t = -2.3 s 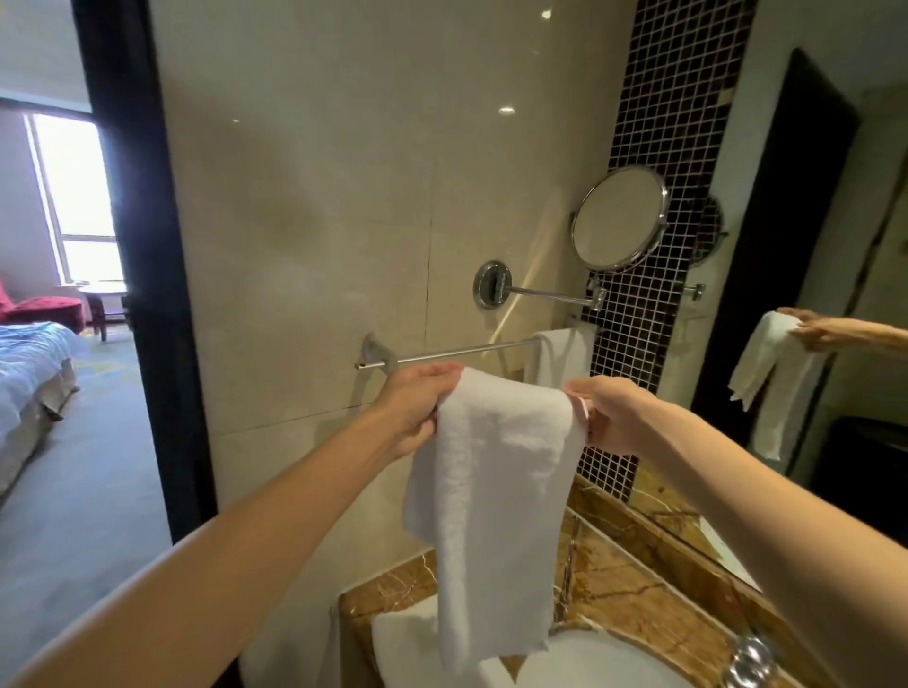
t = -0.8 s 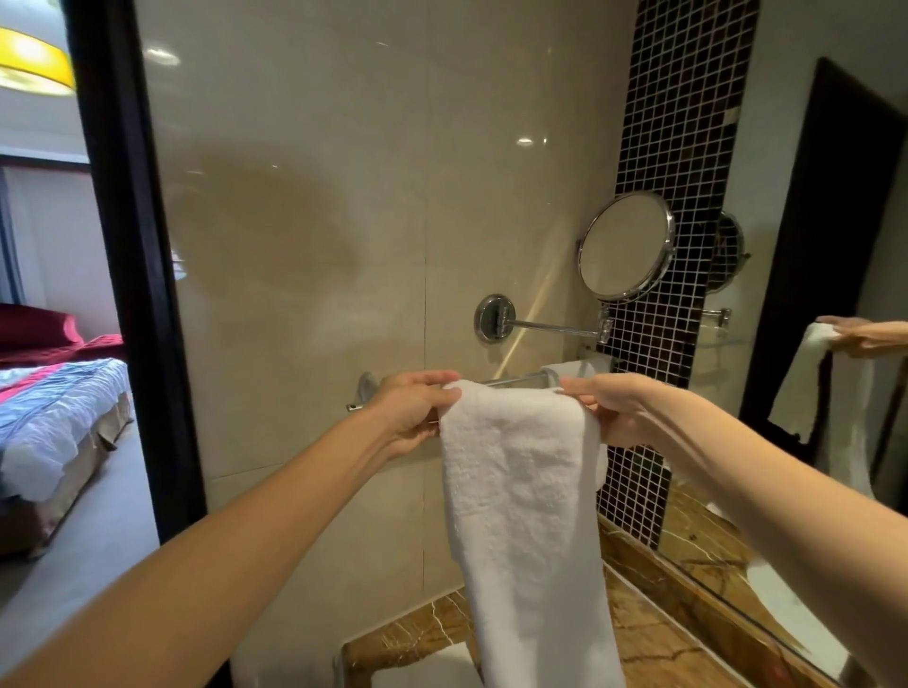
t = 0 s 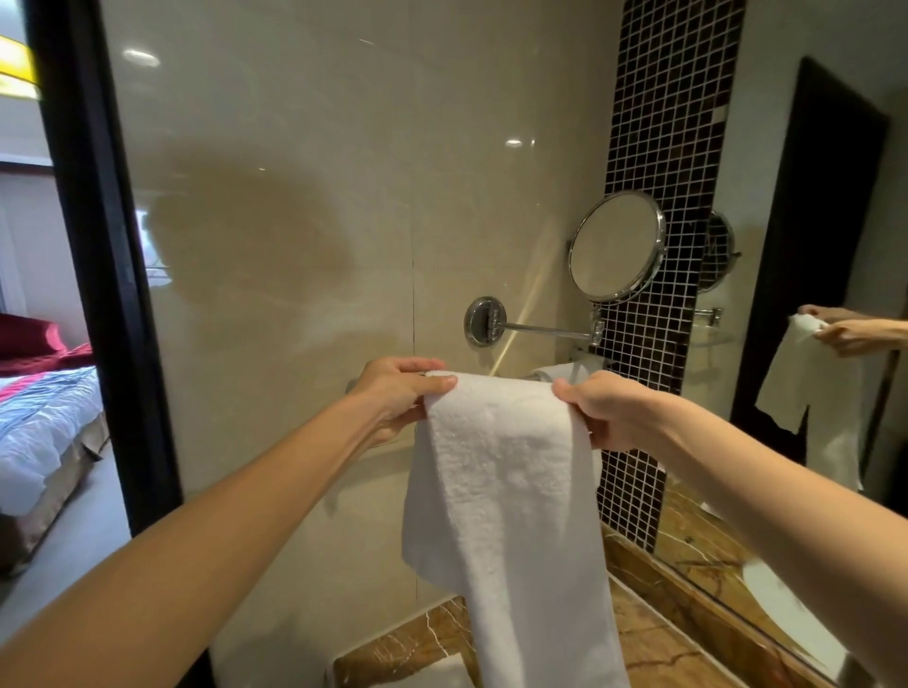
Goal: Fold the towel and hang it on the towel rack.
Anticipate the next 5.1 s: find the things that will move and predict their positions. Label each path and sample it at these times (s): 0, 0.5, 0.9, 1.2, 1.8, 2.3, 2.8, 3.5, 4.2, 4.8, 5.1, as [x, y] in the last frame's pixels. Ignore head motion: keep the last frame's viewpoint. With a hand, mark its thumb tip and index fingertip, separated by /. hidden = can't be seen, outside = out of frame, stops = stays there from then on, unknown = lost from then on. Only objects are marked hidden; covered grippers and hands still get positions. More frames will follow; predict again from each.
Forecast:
white hand towel: [516, 528] [511, 501] [513, 479] [517, 434] [464, 335] [447, 354] [454, 420] [445, 462] [440, 473] stops
left hand: [457, 384]/[449, 370] [461, 378]/[446, 339] [454, 348]/[438, 323] [443, 299]/[433, 270] [409, 195]/[403, 161] [396, 263]/[401, 221] [404, 342]/[415, 306] [404, 392]/[411, 371] [423, 400]/[412, 406] stops
right hand: [551, 386]/[553, 406] [545, 371]/[544, 375] [545, 338]/[534, 329] [534, 275]/[518, 262] [495, 184]/[484, 169] [473, 241]/[469, 233] [475, 322]/[472, 322] [471, 372]/[465, 363] [468, 384]/[451, 386] [431, 390]/[432, 398] [434, 390]/[436, 400]

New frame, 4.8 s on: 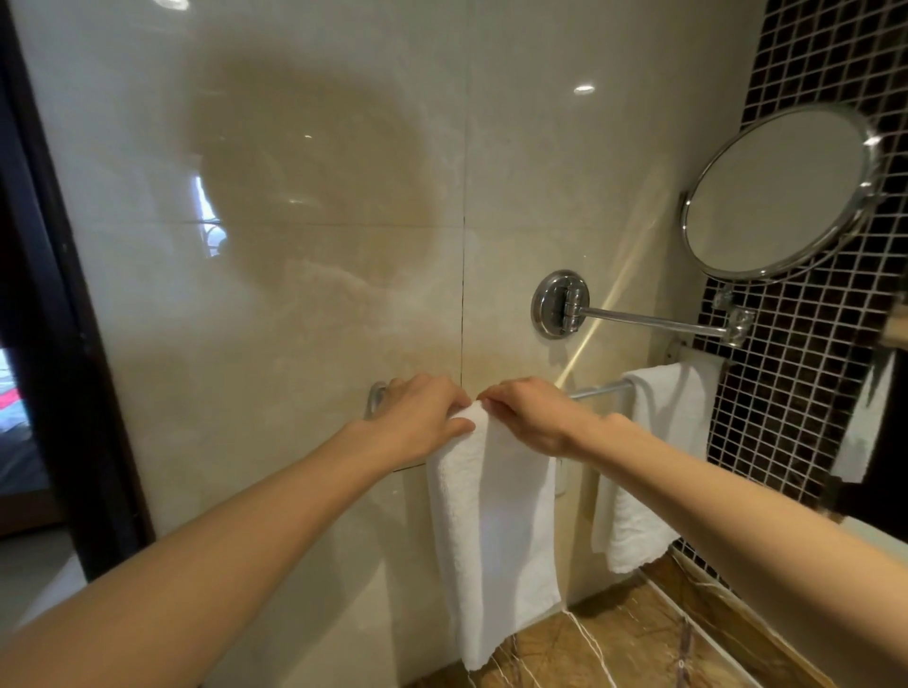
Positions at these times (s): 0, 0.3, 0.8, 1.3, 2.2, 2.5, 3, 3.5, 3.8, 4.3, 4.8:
white hand towel: [497, 532] [495, 529] [503, 544] [491, 536] [492, 516] [492, 516] [493, 517] [492, 514] [493, 517] [488, 513] [488, 511]
left hand: [470, 421]/[448, 425] [469, 418]/[447, 429] [477, 430]/[475, 429] [452, 534]/[446, 513] [497, 633]/[456, 619] [490, 626]/[458, 629] [476, 664]/[465, 662] [470, 639]/[456, 648] [475, 647]/[458, 643] [462, 637]/[452, 627] [466, 655]/[453, 642]
right hand: [484, 401]/[484, 410] [488, 401]/[490, 413] [483, 419]/[472, 411] [482, 418]/[468, 396] [482, 412]/[466, 392] [479, 409]/[467, 391] [479, 410]/[469, 398] [474, 405]/[465, 397] [477, 406]/[464, 400] [475, 406]/[465, 395] [471, 407]/[460, 395]

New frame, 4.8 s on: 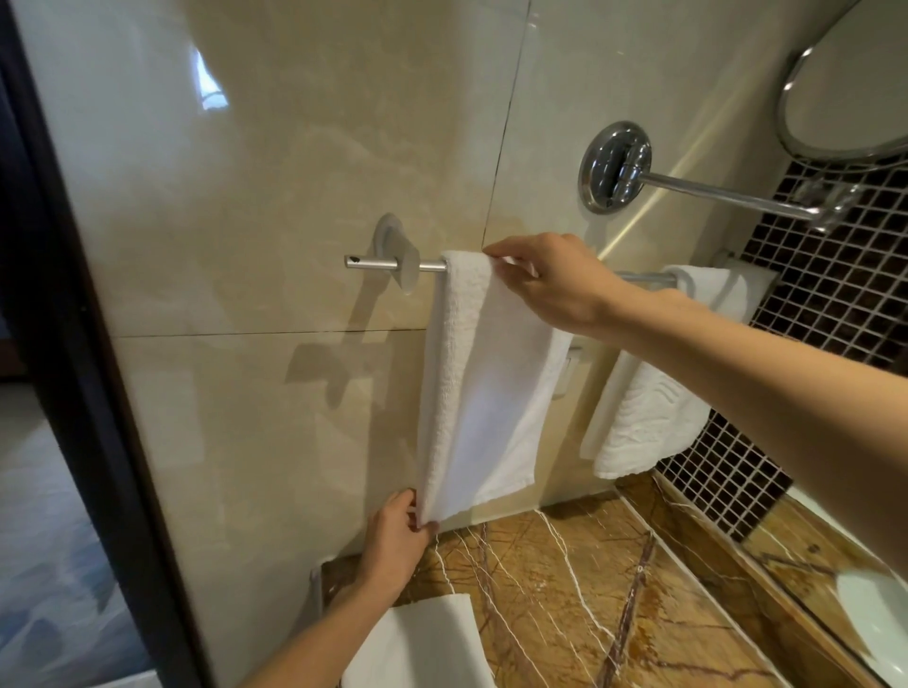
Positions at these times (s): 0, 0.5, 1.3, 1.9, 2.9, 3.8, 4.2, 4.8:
white hand towel: [490, 386] [493, 391] [500, 396] [497, 397] [546, 387] [578, 382] stops
left hand: [441, 526]/[430, 512] [442, 542]/[434, 512] [451, 552]/[437, 532] [449, 552]/[440, 535] [490, 512]/[483, 507] [512, 494]/[509, 484] [521, 494]/[511, 475] [514, 510]/[484, 469]
right hand: [496, 256]/[482, 245] [499, 257]/[483, 247] [494, 252]/[482, 245] [488, 251]/[486, 265] [562, 257]/[559, 267] [602, 262]/[587, 261] [603, 267]/[593, 260] [623, 359]/[613, 326]

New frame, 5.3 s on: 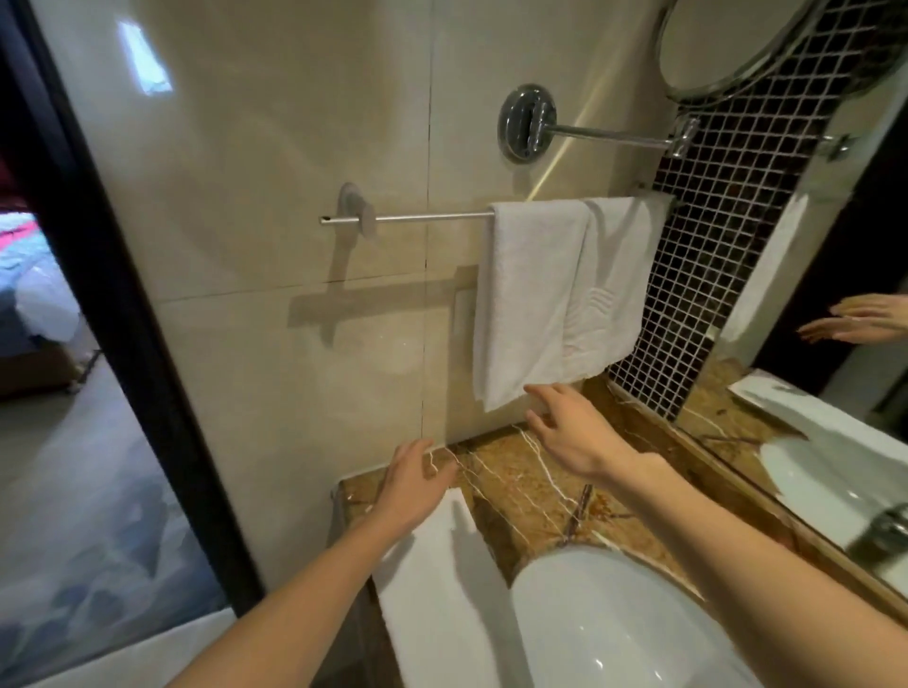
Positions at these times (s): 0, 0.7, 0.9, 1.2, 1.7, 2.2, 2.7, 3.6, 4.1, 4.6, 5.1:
white hand towel: [451, 610] [451, 610] [451, 610] [451, 610] [451, 610] [451, 610] outside outside [532, 653] [531, 563] [485, 494]
left hand: [454, 460]/[431, 437] [471, 632]/[454, 580] [470, 683]/[452, 625] outside/[452, 648] outside/[466, 680] outside/[479, 672] outside/[485, 667] [492, 667]/[497, 575] [501, 533]/[514, 445] [512, 375]/[518, 269] [419, 285]/[411, 177]
right hand: [523, 410]/[525, 381] [522, 660]/[523, 611] outside/[519, 651] outside/[528, 686] outside outside outside [536, 638]/[516, 663] [575, 523]/[513, 544] [591, 422]/[543, 469] [584, 377]/[569, 383]

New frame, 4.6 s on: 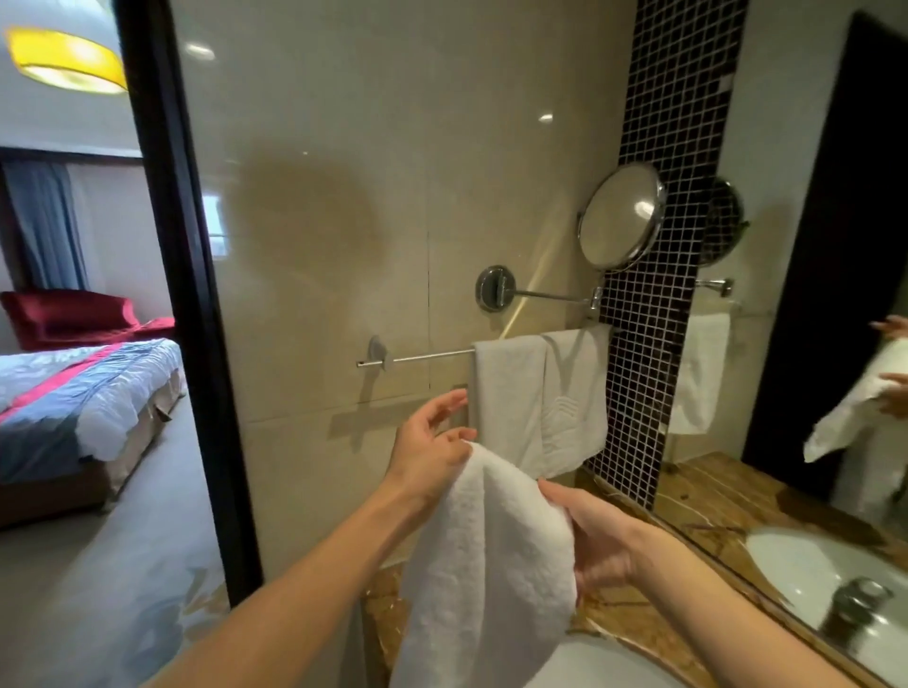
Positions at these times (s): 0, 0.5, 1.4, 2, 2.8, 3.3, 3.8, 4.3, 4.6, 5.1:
white hand towel: [490, 575] [483, 537] [426, 433] [458, 432] [463, 405] [484, 405] [488, 401] [479, 400] [472, 396] [466, 387]
left hand: [467, 453]/[469, 396] [419, 406]/[414, 350] [409, 357]/[399, 328] [425, 356]/[403, 334] [448, 315]/[434, 293] [435, 334]/[427, 300] [437, 340]/[430, 308] [430, 328]/[428, 291] [428, 324]/[424, 288] [411, 329]/[422, 285]
right hand: [523, 483]/[502, 519] [515, 455]/[511, 460] [495, 358]/[519, 349] [499, 338]/[528, 332] [539, 373]/[531, 414] [505, 338]/[515, 341] [535, 328]/[534, 337] [528, 323]/[536, 334] [516, 326]/[514, 334] [522, 336]/[514, 330]

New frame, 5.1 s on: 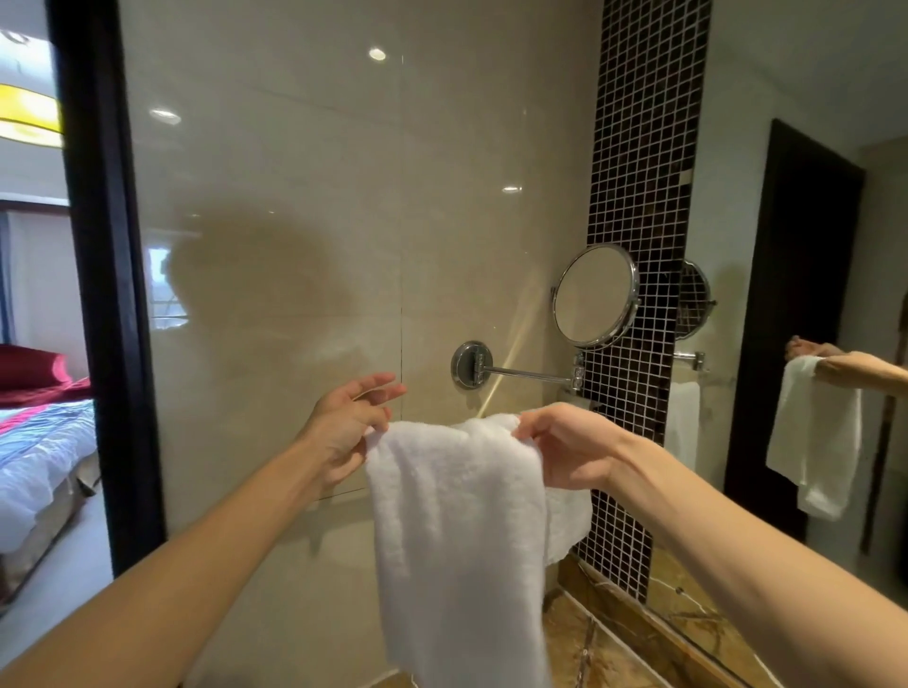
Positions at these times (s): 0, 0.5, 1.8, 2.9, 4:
white hand towel: [461, 550] [471, 545] [473, 544] [497, 532] [476, 528]
left hand: [384, 434]/[396, 382] [449, 452]/[438, 435] [430, 435]/[413, 417] [451, 425]/[442, 436] [433, 385]/[439, 378]
right hand: [511, 444]/[504, 440] [518, 438]/[497, 433] [513, 404]/[496, 417] [516, 397]/[507, 404] [508, 380]/[517, 386]

